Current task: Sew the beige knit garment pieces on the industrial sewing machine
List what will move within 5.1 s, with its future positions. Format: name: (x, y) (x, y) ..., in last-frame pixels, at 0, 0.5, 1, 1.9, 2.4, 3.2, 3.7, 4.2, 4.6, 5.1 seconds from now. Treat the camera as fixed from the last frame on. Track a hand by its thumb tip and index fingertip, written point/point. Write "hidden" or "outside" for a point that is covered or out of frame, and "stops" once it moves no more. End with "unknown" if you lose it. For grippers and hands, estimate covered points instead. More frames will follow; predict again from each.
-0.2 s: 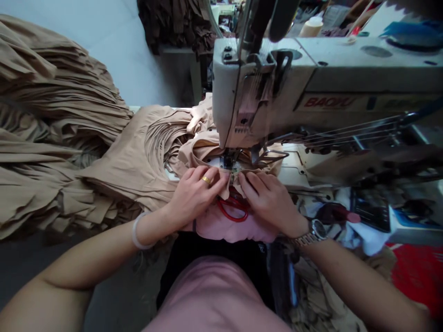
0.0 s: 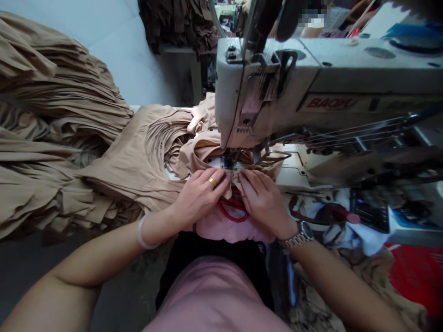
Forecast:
beige knit garment piece: (206, 154) (207, 155) (207, 153) (207, 152) (207, 149) (209, 143) (205, 157) (205, 157) (205, 157) hidden
beige knit garment piece: hidden hidden hidden hidden hidden hidden (210, 102) (201, 140) (197, 143) (203, 151)
left hand: (221, 188)/(232, 177) (222, 187)/(231, 177) (220, 185)/(230, 173) (220, 184)/(227, 178) (224, 177)/(226, 169) (212, 147)/(213, 146) (204, 92)/(203, 94) (153, 143)/(155, 139) (140, 129)/(140, 141) (216, 187)/(226, 179)
right hand: (243, 188)/(237, 175) (237, 192)/(232, 175) (236, 190)/(231, 175) (234, 185)/(228, 177) (233, 176)/(227, 168) (244, 179)/(233, 169) unknown

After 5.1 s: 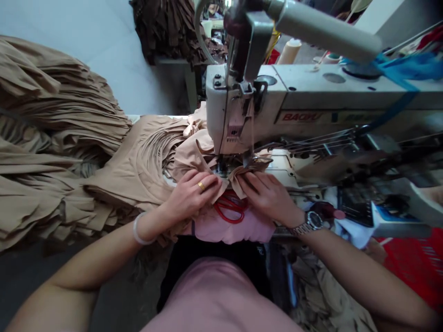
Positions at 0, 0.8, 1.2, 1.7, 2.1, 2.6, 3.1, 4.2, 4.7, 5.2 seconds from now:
left hand: (212, 190)/(221, 183) (218, 190)/(222, 178) (216, 190)/(222, 178) (214, 187)/(222, 175) (215, 186)/(223, 173) (220, 185)/(223, 177) (221, 181)/(222, 172) unknown
right hand: (249, 189)/(239, 179) (226, 194)/(223, 179) (228, 195)/(223, 180) (226, 191)/(223, 176) (227, 187)/(223, 171) (228, 185)/(222, 178) (230, 181)/(223, 172) unknown

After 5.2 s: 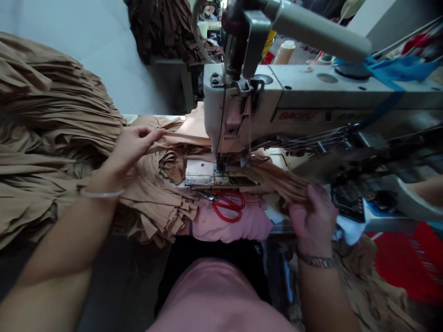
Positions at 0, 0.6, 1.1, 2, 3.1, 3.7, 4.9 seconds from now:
beige knit garment piece: (197, 141) (197, 155) (197, 154) (196, 153) (198, 151) (198, 150) (200, 162)
left hand: (163, 129)/(162, 138) (206, 186)/(216, 178) (211, 190)/(218, 177) (212, 186)/(220, 173) (219, 182)/(220, 171) (219, 181)/(221, 170) (174, 107)/(174, 109)
right hand: (303, 186)/(305, 188) (246, 186)/(235, 177) (228, 190)/(221, 177) (223, 189)/(220, 174) (228, 180)/(220, 171) (231, 179)/(222, 170) unknown

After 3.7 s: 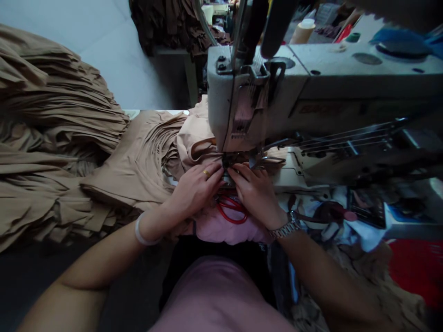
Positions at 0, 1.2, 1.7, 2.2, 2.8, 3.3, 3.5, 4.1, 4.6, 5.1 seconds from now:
beige knit garment piece: (202, 148) (204, 161) (204, 161) (204, 161) (204, 161) hidden hidden hidden hidden hidden
beige knit garment piece: hidden (178, 104) (199, 134) (194, 151) (189, 155) (198, 147) (202, 156) stops
left hand: (224, 182)/(226, 170) (177, 102)/(177, 104) (173, 148)/(187, 137) (127, 183)/(125, 188) (142, 185)/(134, 181) (120, 130)/(149, 131) (220, 196)/(228, 176) (210, 189)/(224, 175) (216, 190)/(225, 178) (217, 189)/(227, 176)

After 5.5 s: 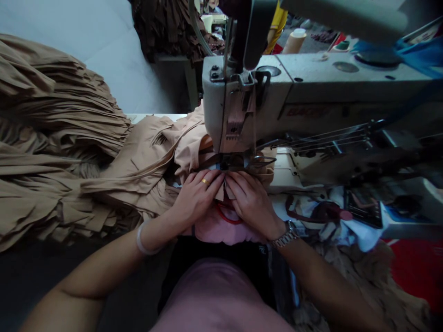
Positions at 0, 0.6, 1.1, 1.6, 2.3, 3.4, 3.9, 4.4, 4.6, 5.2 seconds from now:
beige knit garment piece: (198, 155) (197, 152) (198, 152) (198, 148) (197, 142) (198, 164) hidden hidden hidden hidden
beige knit garment piece: hidden hidden hidden hidden hidden (197, 135) (209, 143) (204, 155) (202, 157) (202, 167)
left hand: (214, 187)/(223, 174) (212, 183)/(222, 172) (213, 191)/(222, 183) (214, 181)/(222, 172) (203, 162)/(207, 157) unknown
right hand: (232, 192)/(225, 177) (228, 185)/(223, 170) (228, 190)/(223, 183) (230, 181)/(223, 171) (237, 183)/(228, 175) (263, 176)/(265, 173) (269, 193)/(269, 192) (330, 186)/(322, 189) (332, 176)/(314, 173) (246, 188)/(236, 177)

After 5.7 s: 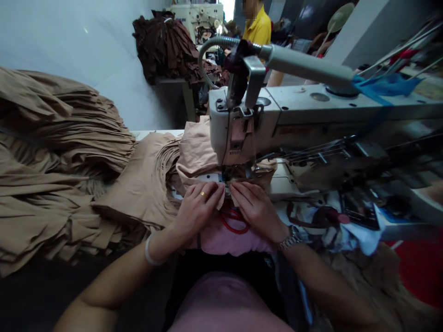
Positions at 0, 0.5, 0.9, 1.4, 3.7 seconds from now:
beige knit garment piece: (204, 175) (204, 177) (204, 175) (205, 174) (200, 168)
left hand: (214, 199)/(223, 186) (221, 197)/(225, 184) (219, 197)/(225, 183) (221, 199)/(227, 189) (192, 131)/(195, 130)

